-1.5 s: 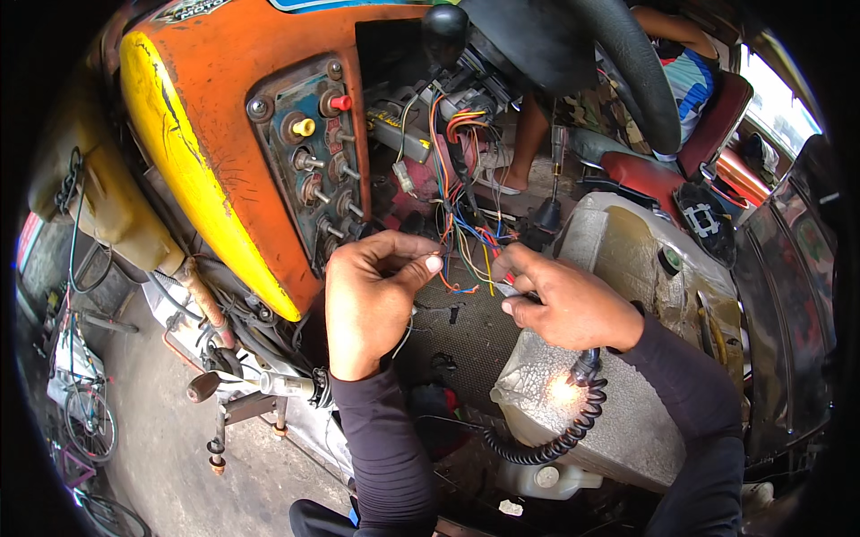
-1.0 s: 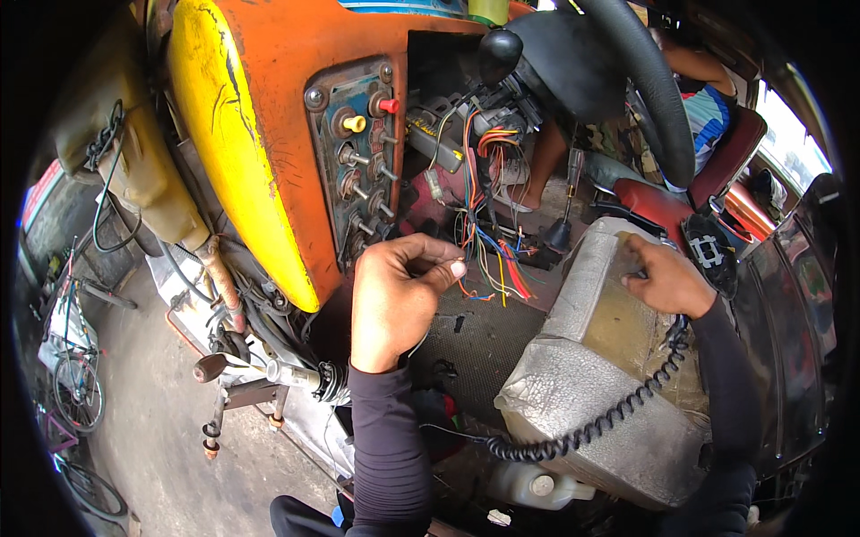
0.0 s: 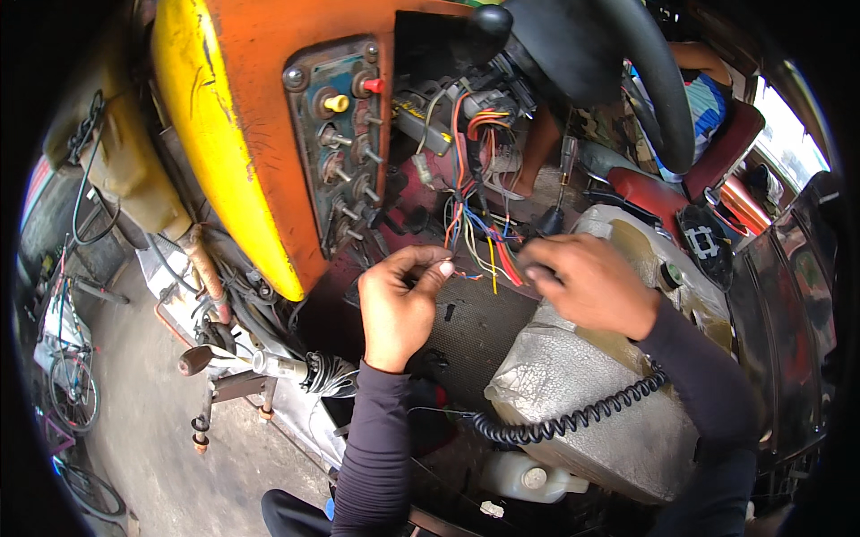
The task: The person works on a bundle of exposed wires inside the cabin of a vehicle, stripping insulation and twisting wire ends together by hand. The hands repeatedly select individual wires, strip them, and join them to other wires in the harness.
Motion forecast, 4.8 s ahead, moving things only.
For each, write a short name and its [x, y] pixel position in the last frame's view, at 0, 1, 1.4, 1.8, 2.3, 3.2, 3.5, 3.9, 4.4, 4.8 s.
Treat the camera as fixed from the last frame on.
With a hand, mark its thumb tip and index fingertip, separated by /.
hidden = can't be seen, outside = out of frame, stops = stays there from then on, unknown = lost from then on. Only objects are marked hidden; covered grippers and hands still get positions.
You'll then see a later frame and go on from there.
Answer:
test light probe with coiled black cord: [679, 360] [679, 360] [679, 360] [679, 360] [679, 360] [679, 360] [679, 360] [688, 344] [685, 347] [653, 312]
right hand: [538, 275]/[529, 262] [507, 286]/[499, 263] [506, 289]/[498, 268] [504, 293]/[500, 270] [503, 294]/[499, 271] [502, 289]/[506, 275] [518, 293]/[519, 264] [659, 327]/[680, 324] [669, 343]/[692, 329] [647, 309]/[656, 254]

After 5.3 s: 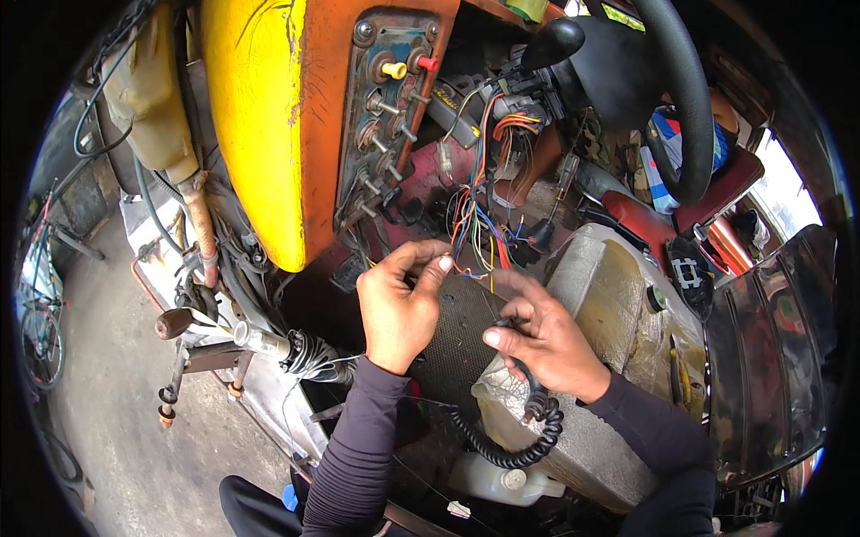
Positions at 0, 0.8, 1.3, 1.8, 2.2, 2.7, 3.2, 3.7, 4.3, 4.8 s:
test light probe with coiled black cord: [521, 360] [523, 337] [507, 313] [626, 190] [630, 128] [533, 323] [529, 304] [534, 307] [653, 327] [671, 363]
black steering column switch lever: [555, 42] [555, 42] [555, 42] [555, 42] [545, 42] [534, 42] stops
left hand: [446, 259]/[443, 251] [448, 262]/[448, 253] [450, 263]/[450, 250] [449, 263]/[447, 252] [455, 268]/[454, 258] [451, 264]/[451, 251] [448, 263]/[447, 255] [451, 264]/[449, 252] [451, 267]/[449, 248] [450, 271]/[455, 226]
right hand: [486, 335]/[489, 278] [485, 324]/[489, 260] [473, 318]/[471, 267] [557, 178]/[589, 110] [554, 123]/[563, 51] [502, 312]/[492, 272] [493, 297]/[488, 274] [499, 293]/[492, 265] [638, 297]/[648, 273] [614, 295]/[609, 279]

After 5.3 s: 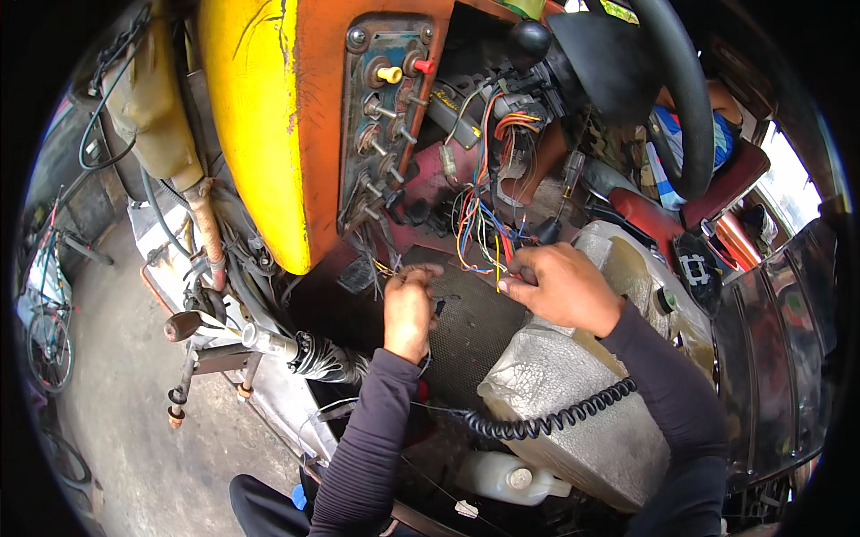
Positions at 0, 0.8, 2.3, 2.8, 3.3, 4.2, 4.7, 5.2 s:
left hand: [427, 279]/[439, 268] [489, 277]/[490, 289] [480, 279]/[472, 275] [460, 287]/[458, 274] [462, 285]/[466, 280] [487, 281]/[493, 278] [490, 284]/[494, 281] [488, 288]/[493, 294]
right hand: [510, 284]/[517, 274] [505, 294]/[511, 298] [514, 281]/[514, 282] [519, 275]/[517, 273] [508, 281]/[504, 280] [500, 293]/[496, 288] [503, 291]/[497, 290] [502, 291]/[498, 300]

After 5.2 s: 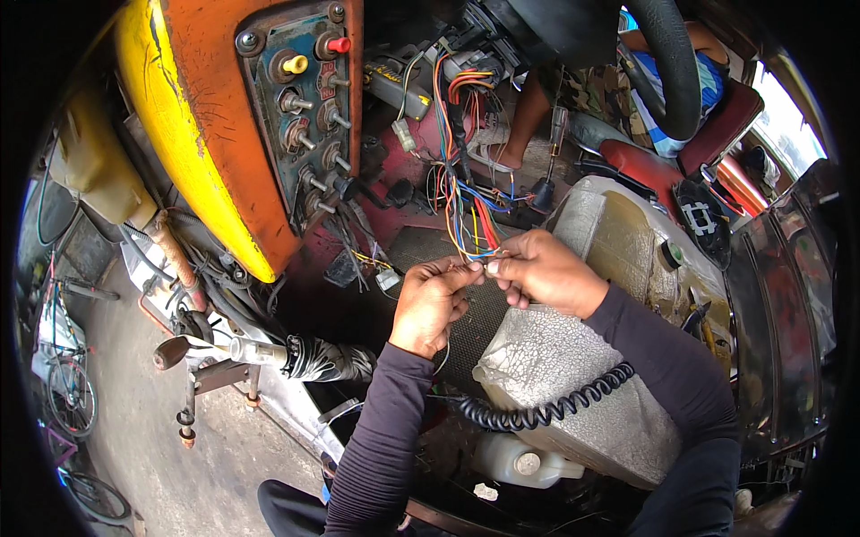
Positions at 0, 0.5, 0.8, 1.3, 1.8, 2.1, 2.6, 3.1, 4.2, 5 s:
test light probe with coiled black cord: [695, 321] [695, 321] [695, 321] [695, 321] [695, 321] [695, 321] [695, 321] [695, 321] [633, 269] [550, 278]
left hand: [473, 264]/[479, 270] [465, 256]/[473, 262] [468, 256]/[474, 266] [467, 257]/[473, 263] [478, 260]/[483, 264] [468, 256]/[474, 262] [487, 259]/[489, 258] [461, 253]/[467, 255] [415, 248]/[421, 228] [456, 257]/[461, 237]
right hand: [489, 266]/[487, 275] [496, 271]/[493, 255] [494, 269]/[491, 255] [492, 271]/[494, 254] [496, 252]/[489, 259] [500, 261]/[498, 250] [501, 252]/[499, 264] [610, 274]/[623, 260] [627, 273]/[620, 217] [502, 270]/[489, 232]

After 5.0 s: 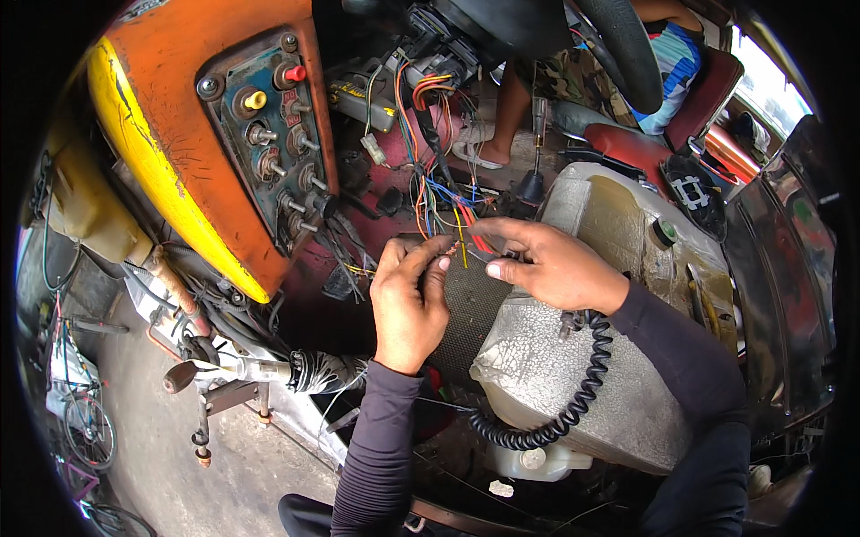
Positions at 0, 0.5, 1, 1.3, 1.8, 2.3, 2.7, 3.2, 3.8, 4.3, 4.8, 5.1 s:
test light probe with coiled black cord: [535, 271] [531, 268] [524, 242] [408, 0] outside [520, 261] [511, 258] [513, 263] [496, 269] [495, 255] [494, 254] [471, 118]
black steering column switch lever: [375, 3] [375, 3] [375, 3] [367, 6] outside outside stops
left hand: [441, 260]/[444, 240] [436, 255]/[440, 244] [422, 253]/[425, 246] stops
right hand: [488, 268]/[473, 232] [482, 265]/[465, 241] [483, 249]/[472, 177] [383, 52]/outside [386, 12]/outside [495, 266]/[481, 229] [480, 263]/[465, 241] [488, 272]/[477, 227] [471, 277]/[460, 228] [472, 264]/[461, 234] [472, 265]/[459, 238] [465, 145]/[459, 88]

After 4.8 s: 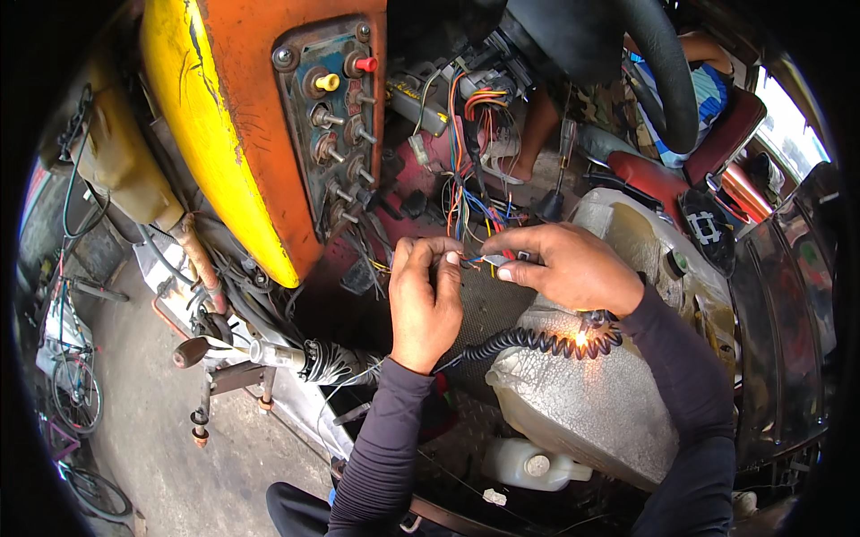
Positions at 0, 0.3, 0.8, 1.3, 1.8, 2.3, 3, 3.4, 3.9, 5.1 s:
test light probe with coiled black cord: [531, 266] [571, 152] [513, 4] [536, 272] [532, 262] [537, 297] [539, 306] [551, 296] [551, 294] [559, 288]
right hand: [501, 274]/[490, 247] [525, 161]/[522, 107] [458, 16]/outside [509, 278]/[498, 246] [506, 272]/[490, 244] [511, 303]/[501, 274] [497, 281]/[506, 291] [509, 278]/[499, 257] [506, 280]/[493, 258] [508, 280]/[490, 254]

